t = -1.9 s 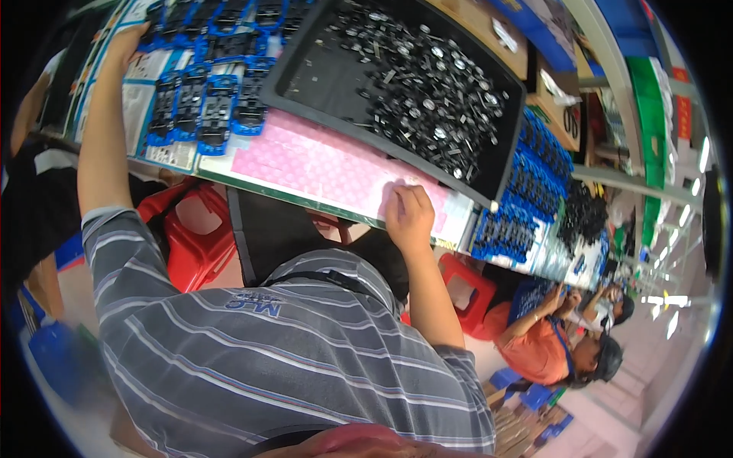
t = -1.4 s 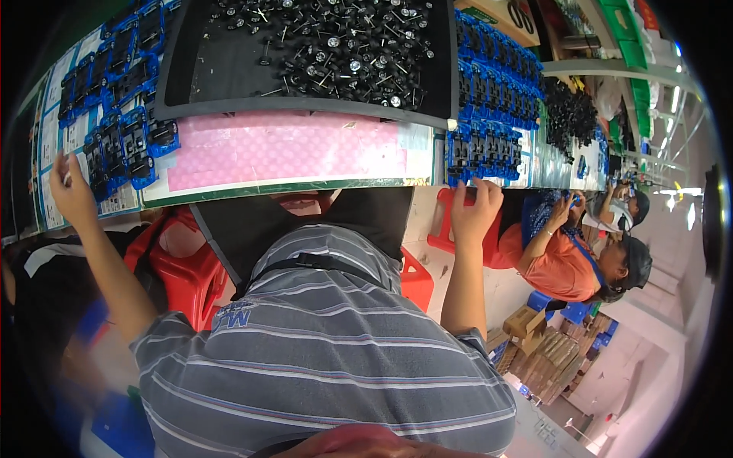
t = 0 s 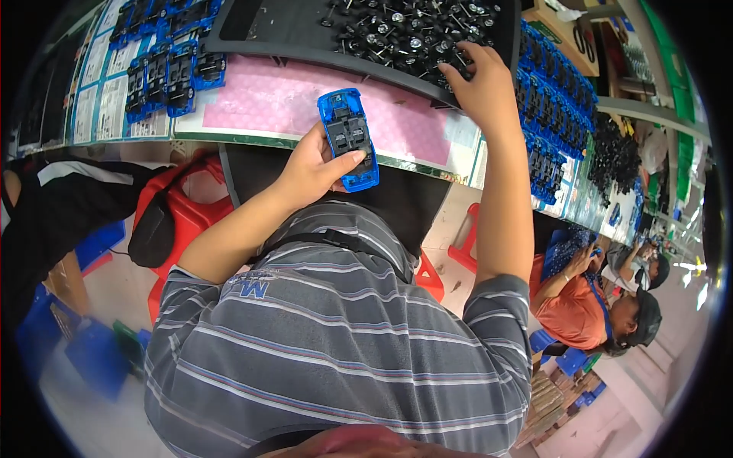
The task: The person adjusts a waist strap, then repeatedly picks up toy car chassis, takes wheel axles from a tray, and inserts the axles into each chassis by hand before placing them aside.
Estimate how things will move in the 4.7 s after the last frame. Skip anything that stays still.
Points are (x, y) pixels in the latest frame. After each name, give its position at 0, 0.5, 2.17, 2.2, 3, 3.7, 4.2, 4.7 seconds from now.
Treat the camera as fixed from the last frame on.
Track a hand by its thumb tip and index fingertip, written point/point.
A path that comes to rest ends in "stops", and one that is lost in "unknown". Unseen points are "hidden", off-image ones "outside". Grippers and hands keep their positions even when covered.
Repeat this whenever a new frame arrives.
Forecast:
blue toy car chassis: (348, 140) (342, 138) (329, 130) (329, 130) (332, 132) (327, 134) (340, 133) (339, 141)
axle with black wheels: hidden (466, 46) (408, 138) (403, 140) (355, 150) (348, 153) hidden hidden
axle with black wheels: hidden hidden hidden hidden hidden (493, 80) (429, 89) (348, 110)
left hand: (364, 155)/(357, 130) (358, 160)/(350, 130) (334, 130)/(335, 115) (336, 130)/(335, 114) (336, 131)/(341, 124) (332, 130)/(333, 129) (347, 133)/(347, 123) (350, 145)/(348, 132)
right hand: (449, 65)/(465, 49) (461, 55)/(471, 42) (385, 158)/(414, 116) (377, 162)/(413, 116) (456, 69)/(476, 56) (483, 62)/(488, 52) (356, 135)/(361, 104) (338, 136)/(359, 122)

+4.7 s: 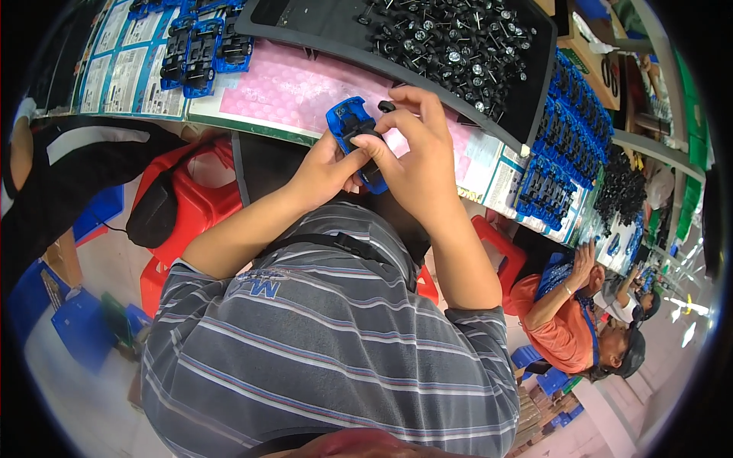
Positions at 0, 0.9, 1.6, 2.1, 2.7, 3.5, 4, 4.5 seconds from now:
blue toy car chassis: (360, 143) (360, 141) (365, 154) (369, 152) (363, 152) (363, 151) (362, 141) (248, 123)
axle with black wheels: hidden (376, 164) (380, 178) (387, 175) (381, 175) (381, 175) (380, 159) (264, 144)
axle with black wheels: (378, 114) (349, 117) (355, 126) (358, 126) (354, 125) (355, 125) (346, 115) (234, 98)
left hand: (371, 149)/(370, 135) (368, 144)/(367, 135) (379, 163)/(375, 148) (383, 164)/(381, 144) (377, 165)/(374, 141) (378, 164)/(376, 143) (371, 151)/(369, 132) (225, 121)/(232, 98)
right hand: (364, 141)/(387, 129) (399, 168)/(409, 147) (386, 184)/(387, 168) (395, 177)/(393, 166) (389, 180)/(387, 167) (391, 180)/(388, 165) (369, 184)/(398, 137) (402, 157)/(418, 133)

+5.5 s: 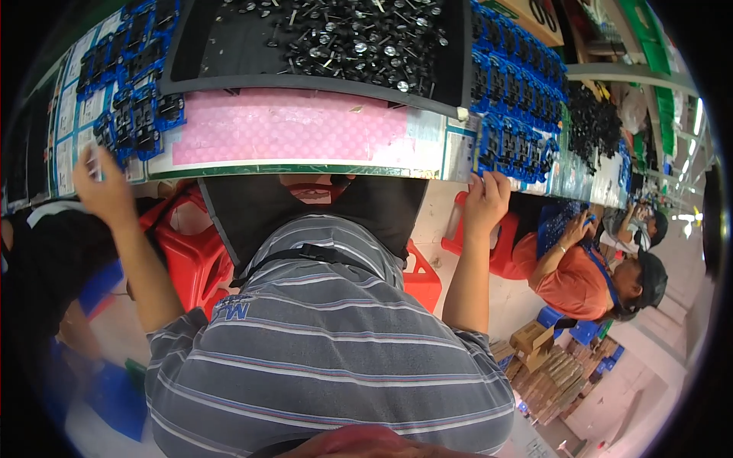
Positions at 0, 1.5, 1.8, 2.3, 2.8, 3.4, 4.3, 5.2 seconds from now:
blue toy car chassis: (488, 147) (307, 144) (307, 142) (303, 145) (307, 151) (301, 153) (295, 155) (287, 154)
axle with black wheels: hidden (338, 126) (329, 136) (323, 142) (327, 162) (330, 144) (323, 159) (313, 160)
axle with black wheels: hidden (352, 119) (331, 144) (330, 150) (347, 131) (358, 135) (346, 158) (372, 132)
left hand: (102, 147)/(92, 143) (306, 152)/(308, 117) (308, 152)/(305, 118) (304, 156)/(299, 118) (310, 160)/(305, 124) (299, 160)/(303, 122) (301, 167)/(299, 129) (290, 160)/(292, 123)
right hand: (474, 177)/(482, 171) (351, 150)/(360, 137) (332, 172)/(344, 156) (326, 174)/(337, 144) (348, 147)/(351, 117) (379, 117)/(367, 123) (321, 188)/(333, 139) (374, 146)/(366, 135)

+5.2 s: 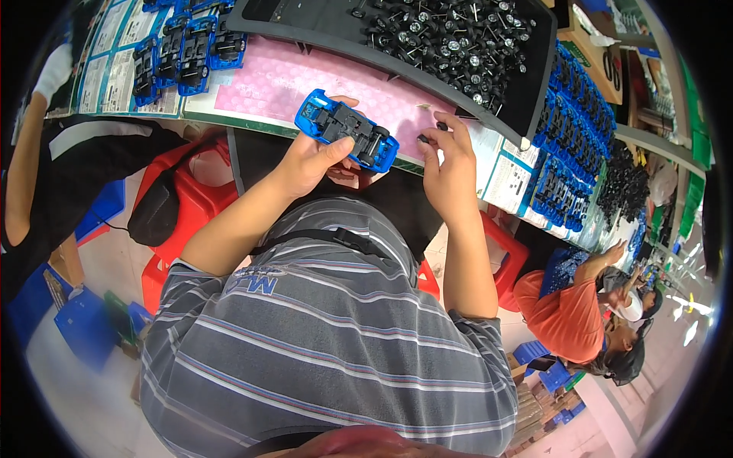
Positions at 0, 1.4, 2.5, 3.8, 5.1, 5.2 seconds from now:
blue toy car chassis: (346, 131) (96, 94) outside outside stops
blue toy car chassis: hidden hidden (549, 185) (365, 129) stops
axle with black wheels: (372, 144) (111, 102) hidden hidden hidden hidden
axle with black wheels: (433, 133) (86, 87) hidden hidden hidden hidden
left hand: (352, 138)/(357, 100) (84, 95)/(91, 87) outside (374, 152)/(387, 126) (378, 139)/(387, 135) (375, 139)/(386, 135)
right hand: (431, 147)/(426, 134) (441, 132)/(445, 129) (440, 140)/(446, 135) (533, 90)/(544, 79) (425, 146)/(455, 110) (442, 132)/(472, 99)

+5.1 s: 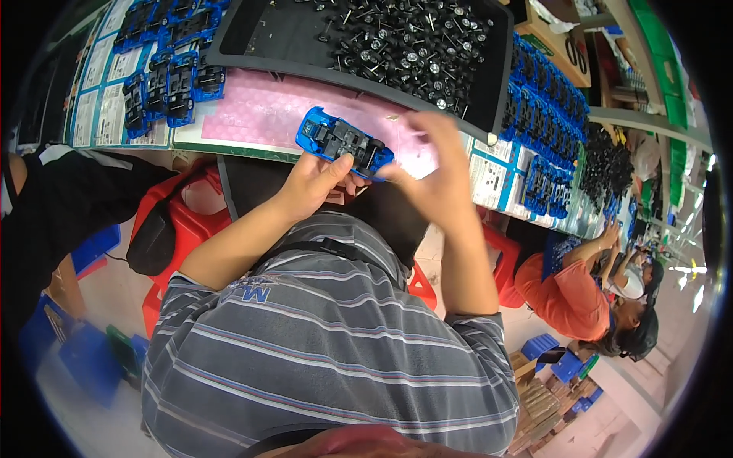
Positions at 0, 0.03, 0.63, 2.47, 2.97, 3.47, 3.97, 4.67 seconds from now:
blue toy car chassis: (345, 143) (343, 144) (335, 143) (241, 154) (91, 146) (112, 114) stops
blue toy car chassis: hidden hidden hidden hidden (531, 172) (535, 180) (369, 154) (333, 153)
axle with black wheels: (369, 156) (365, 156) (358, 154) (255, 172) hidden hidden hidden hidden
axle with black wheels: hidden hidden (479, 88) (223, 133) hidden hidden hidden hidden
left hand: (350, 152)/(360, 148) (347, 152)/(358, 148) (341, 151)/(349, 148) (224, 154)/(229, 128) (83, 144)/(91, 136) (103, 113)/(101, 118) (357, 160)/(366, 134) (337, 160)/(338, 137)
right hand: (394, 154)/(417, 116) (408, 138)/(432, 104) (466, 86)/(470, 76) (397, 143)/(401, 130) (454, 151)/(456, 149) (526, 203)/(533, 199) (443, 180)/(449, 179) (468, 109)/(464, 93)

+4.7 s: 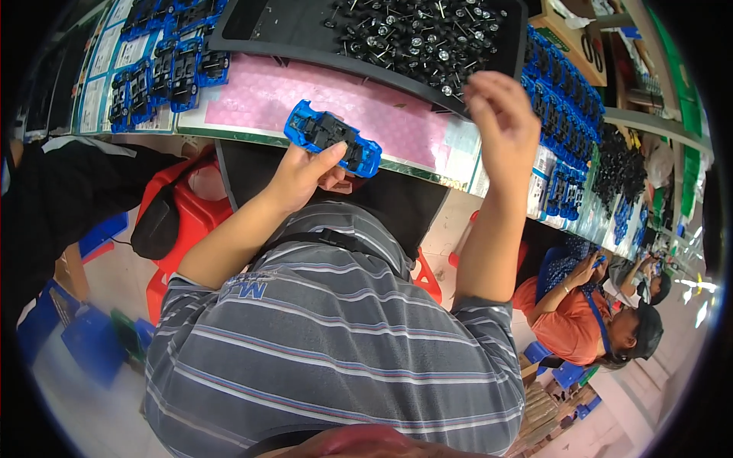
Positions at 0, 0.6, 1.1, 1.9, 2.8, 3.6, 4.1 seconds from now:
blue toy car chassis: (333, 139) (349, 140) (338, 144) (348, 140) (143, 105) (115, 38) (130, 18)
axle with black wheels: (472, 94) (373, 155) (363, 158) hidden (183, 116) hidden hidden
axle with black wheels: hidden hidden (459, 79) (350, 130) (138, 96) hidden hidden
left hand: (340, 147)/(342, 124) (357, 151)/(363, 131) (346, 152)/(349, 130) (365, 161)/(366, 145) (145, 111)/(152, 89) (113, 31)/(113, 37) (111, 29)/(100, 32)
right hand: (476, 98)/(472, 81) (389, 155)/(416, 125) (459, 89)/(454, 69) (355, 152)/(367, 141) (421, 121)/(423, 118) (421, 123)/(422, 121) (475, 160)/(478, 154)

